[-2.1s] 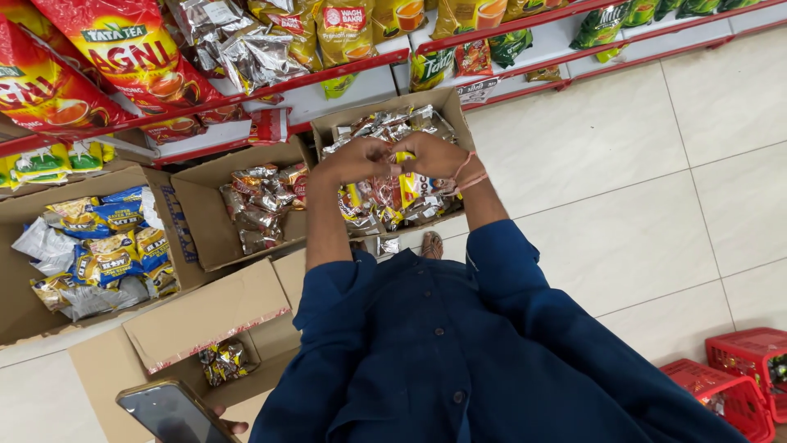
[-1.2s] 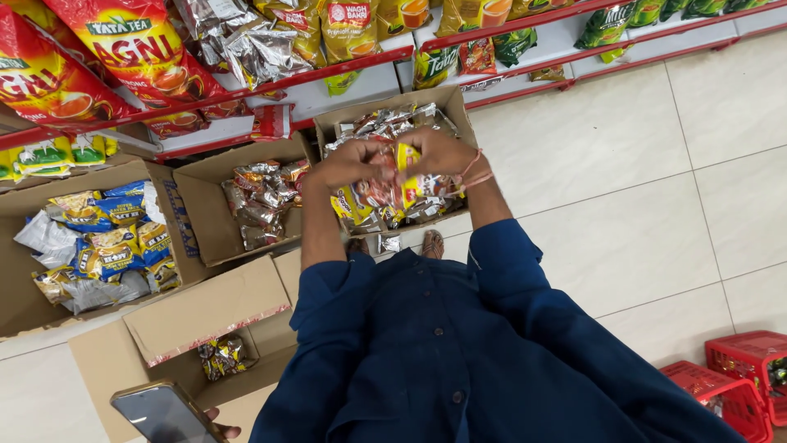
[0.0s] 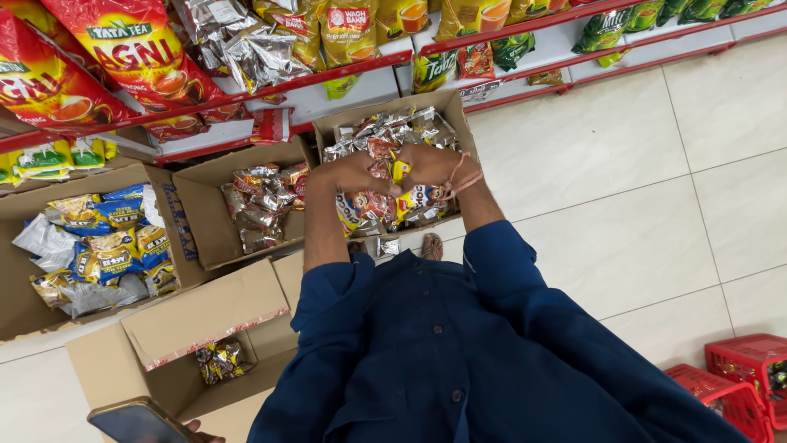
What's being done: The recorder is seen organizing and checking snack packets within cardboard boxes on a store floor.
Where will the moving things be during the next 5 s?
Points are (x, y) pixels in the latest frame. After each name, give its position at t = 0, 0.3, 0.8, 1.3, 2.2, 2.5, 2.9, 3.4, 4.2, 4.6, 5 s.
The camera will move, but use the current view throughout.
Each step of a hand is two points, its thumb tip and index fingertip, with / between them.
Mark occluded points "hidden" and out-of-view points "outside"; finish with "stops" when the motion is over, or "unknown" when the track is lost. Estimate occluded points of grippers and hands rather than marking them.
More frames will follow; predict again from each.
yellow and brown Chocos packet strip: (389, 185) (387, 179) (385, 174) (387, 168) (387, 169) (387, 168) (388, 166) (387, 163) (382, 158) (377, 153) (376, 154)
left hand: (397, 194)/(383, 186) (393, 182)/(394, 173) (386, 172)/(382, 163) (387, 192)/(380, 163) (385, 194)/(380, 170) (387, 195)/(384, 166) (386, 193)/(388, 166) (389, 192)/(387, 164) (380, 185)/(378, 161) (376, 179)/(375, 151) (376, 179)/(373, 156)
right hand: (404, 194)/(408, 183) (405, 181)/(398, 178) (400, 170)/(403, 167) (393, 177)/(399, 168) (400, 192)/(397, 177) (400, 193)/(397, 180) (399, 191)/(396, 179) (399, 187)/(398, 176) (393, 183)/(393, 171) (387, 178)/(386, 166) (386, 179)/(386, 168)

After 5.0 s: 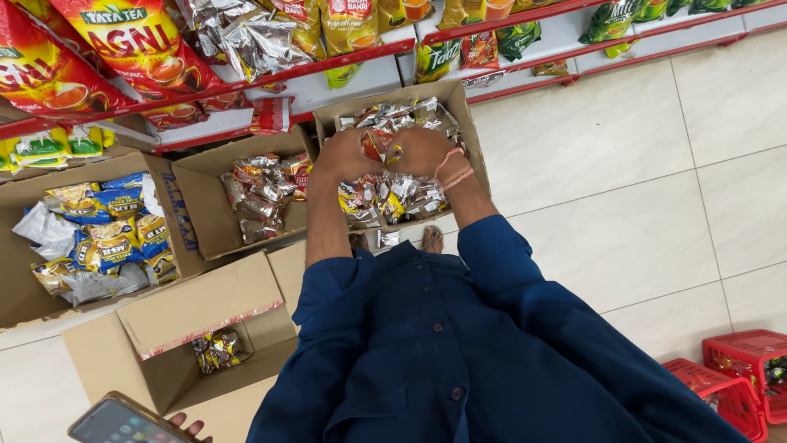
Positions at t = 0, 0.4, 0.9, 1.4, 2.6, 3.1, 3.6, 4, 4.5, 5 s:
yellow and brown Chocos packet strip: (381, 148) (381, 149) (381, 150) (379, 147) (371, 136) (374, 128) (376, 132) (386, 133) stops
left hand: (381, 173)/(378, 150) (378, 177)/(379, 155) (379, 176)/(380, 150) (377, 172)/(380, 144) (372, 158)/(371, 133) (371, 143)/(370, 117) (374, 143)/(374, 129) (377, 137)/(381, 123) stops
right hand: (390, 173)/(391, 162) (391, 177)/(391, 166) (391, 173)/(392, 165) (389, 168)/(390, 159) (374, 156)/(376, 147) (377, 145)/(381, 132) (380, 140)/(384, 130) (389, 132)/(391, 126) stops

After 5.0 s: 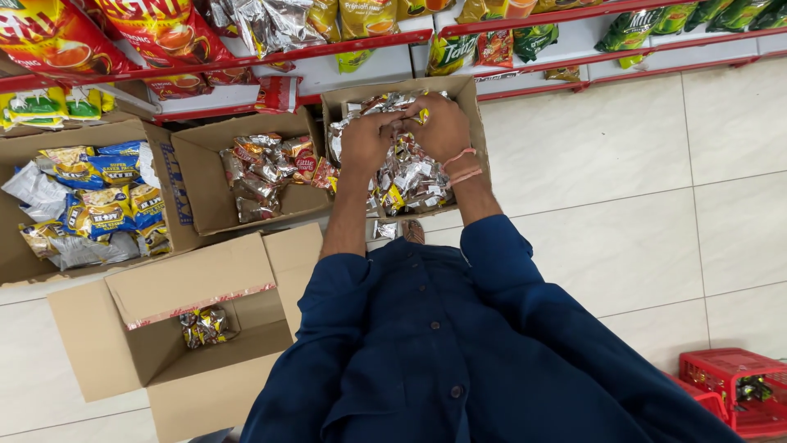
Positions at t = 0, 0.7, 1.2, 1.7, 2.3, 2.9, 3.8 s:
left hand: (391, 125)/(400, 110) (388, 129)/(392, 114) (393, 135)/(389, 114) (393, 137)/(393, 113) (401, 132)/(403, 108) (411, 125)/(404, 81) (419, 123)/(409, 78)
right hand: (401, 124)/(411, 115) (402, 122)/(410, 114) (399, 128)/(408, 117) (399, 132)/(406, 122) (406, 125)/(408, 116) (416, 121)/(413, 82) (424, 122)/(417, 76)

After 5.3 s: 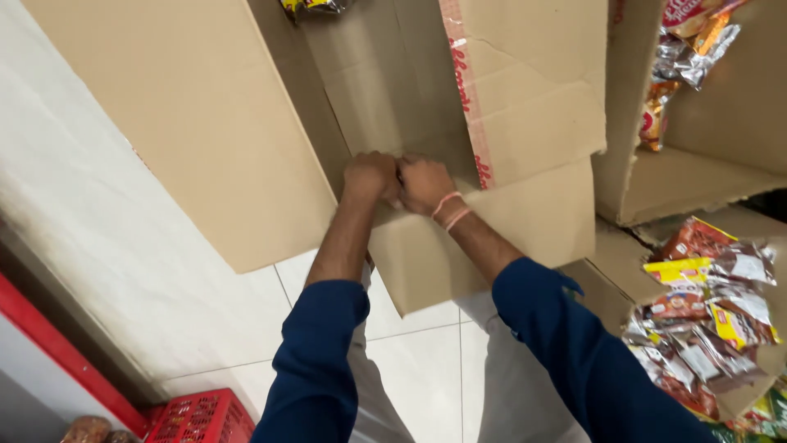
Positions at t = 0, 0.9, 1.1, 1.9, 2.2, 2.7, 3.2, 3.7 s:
long silver and yellow Chocos packet strip: (314, 6) (250, 73) (285, 78) (314, 160) (290, 145) (255, 149) (201, 174) (184, 174)
left hand: (395, 204)/(386, 180) (291, 95)/(281, 79) (305, 110)/(301, 102) (337, 168)/(336, 169) (255, 115)/(276, 107) (296, 178)/(262, 160) (242, 177)/(180, 188) (199, 163)/(187, 161)
right hand: (397, 182)/(400, 173) (356, 154)/(349, 127) (328, 117)/(309, 72) (357, 166)/(338, 151) (340, 165)/(324, 142) (261, 129)/(274, 133) (219, 158)/(221, 163) (251, 142)/(224, 126)

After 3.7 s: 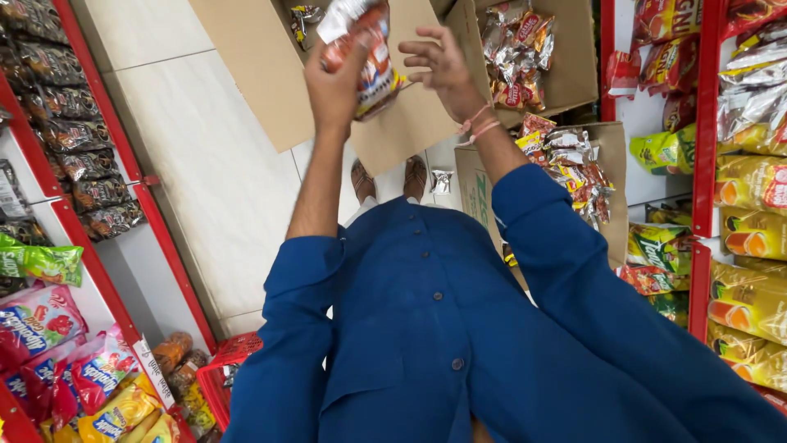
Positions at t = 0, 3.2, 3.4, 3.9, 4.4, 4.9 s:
long silver and yellow Chocos packet strip: (363, 55) outside outside outside outside outside
left hand: (367, 49)/(354, 37) outside outside outside outside outside

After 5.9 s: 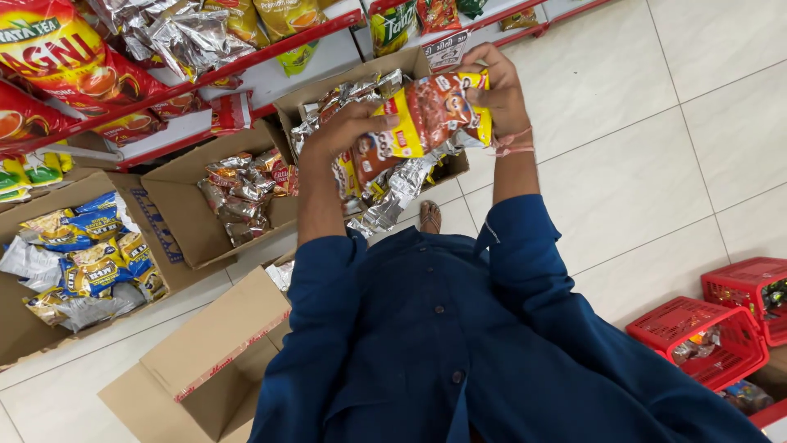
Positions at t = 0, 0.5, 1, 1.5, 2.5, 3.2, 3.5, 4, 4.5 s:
long silver and yellow Chocos packet strip: (418, 121) (393, 147) (391, 135) (391, 132) (390, 150) (394, 149) (413, 134) (392, 123) (379, 106)
yellow and brown Chocos packet: (379, 144) (356, 153) (366, 142) (365, 137) (344, 155) (347, 155) (325, 146) (338, 128) hidden
left hand: (393, 124)/(387, 120) (381, 124)/(381, 122) (383, 113)/(378, 114) (376, 107)/(380, 111) (365, 151)/(359, 140) (371, 155)/(365, 139) (345, 131)/(332, 122) (354, 88)/(345, 78) (365, 112)/(365, 83)
right hand: (461, 95)/(465, 64) (454, 90)/(450, 64) (380, 88)/(382, 109) (381, 95)/(387, 102) (378, 144)/(371, 140) (380, 150)/(376, 139) (393, 124)/(396, 118) (369, 109)/(374, 101) (391, 80)/(380, 71)

